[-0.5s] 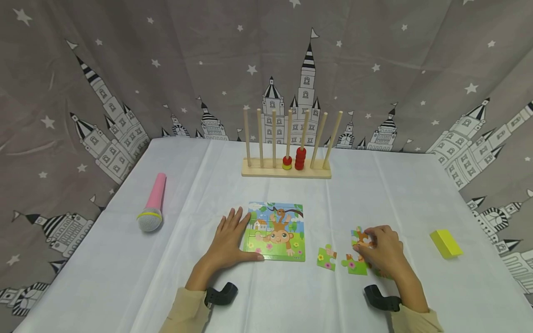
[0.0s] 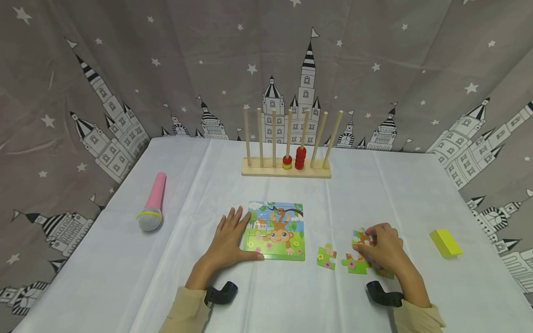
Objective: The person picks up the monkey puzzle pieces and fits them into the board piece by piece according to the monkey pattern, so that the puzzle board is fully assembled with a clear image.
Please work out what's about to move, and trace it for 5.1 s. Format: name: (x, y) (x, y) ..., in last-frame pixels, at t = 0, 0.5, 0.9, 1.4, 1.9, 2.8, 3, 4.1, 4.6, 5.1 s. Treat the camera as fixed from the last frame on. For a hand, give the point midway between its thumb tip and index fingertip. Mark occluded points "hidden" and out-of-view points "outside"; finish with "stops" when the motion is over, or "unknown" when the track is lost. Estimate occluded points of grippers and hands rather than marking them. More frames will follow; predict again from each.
puzzle piece with monkey body and eye: (362, 239) (362, 238) (361, 237) (360, 236) (360, 239) (322, 230) (310, 227) (279, 224) stops
right hand: (350, 240) (350, 239) (349, 239) (347, 237) (345, 238) (308, 227) (295, 224) (264, 222) stops

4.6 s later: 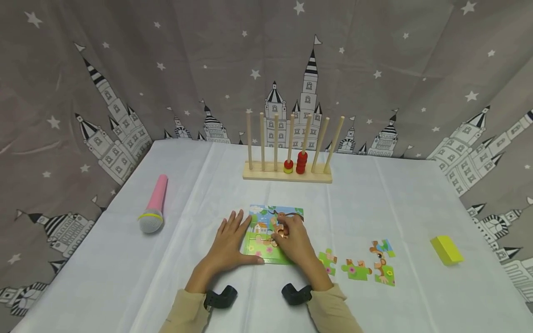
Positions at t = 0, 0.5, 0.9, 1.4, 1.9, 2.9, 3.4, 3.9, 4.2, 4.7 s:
right hand: (265, 226) (265, 225) (263, 227) (263, 227) (264, 226) (332, 221) (379, 231) (376, 239) (373, 244) (372, 246)

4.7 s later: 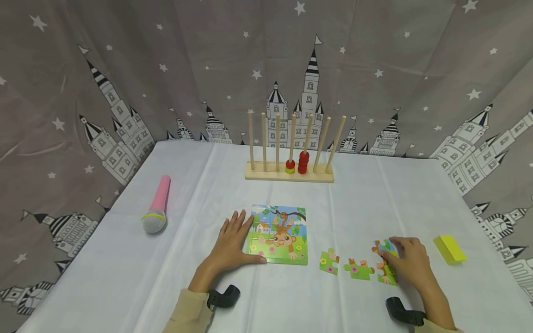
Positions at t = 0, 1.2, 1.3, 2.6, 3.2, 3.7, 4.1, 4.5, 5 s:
blue and green puzzle piece: (386, 247) (386, 248) (385, 248) (300, 229) (294, 229) stops
right hand: (374, 245) (370, 246) (369, 245) (288, 228) (281, 226) (280, 228) (280, 228) (283, 229) (306, 235)

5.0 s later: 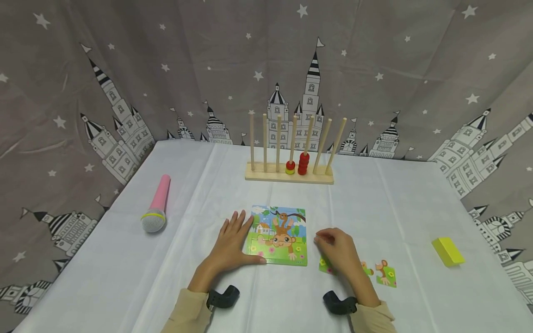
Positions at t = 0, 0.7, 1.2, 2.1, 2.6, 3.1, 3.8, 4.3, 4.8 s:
green corner puzzle piece with two flowers: (326, 265) (326, 265) (329, 262) (328, 262) (328, 263) (327, 264) (326, 263) (319, 254) (286, 240)
right hand: (306, 236) (318, 250) (315, 259) (315, 260) (314, 259) (312, 264) (312, 265) (305, 256) (275, 238)

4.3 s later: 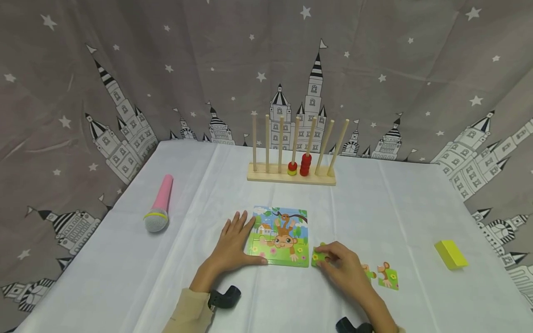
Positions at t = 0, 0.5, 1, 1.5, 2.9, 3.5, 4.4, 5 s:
green corner puzzle piece with two flowers: (321, 255) (288, 240) (267, 234) (261, 242) (260, 246) stops
right hand: (306, 257) (276, 238) (257, 227) (252, 231) (251, 242) (251, 245) (269, 236) (325, 245)

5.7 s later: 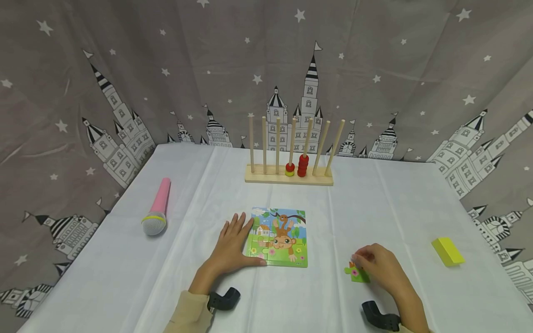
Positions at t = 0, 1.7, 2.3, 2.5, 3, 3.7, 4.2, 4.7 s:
green edge puzzle piece with pink flower: (358, 273) (359, 273) (360, 274) (360, 275) (360, 277) (312, 248) (279, 245) (274, 247)
right hand: (344, 256) (341, 272) (343, 272) (345, 272) (346, 270) (299, 241) (266, 239) (263, 243)

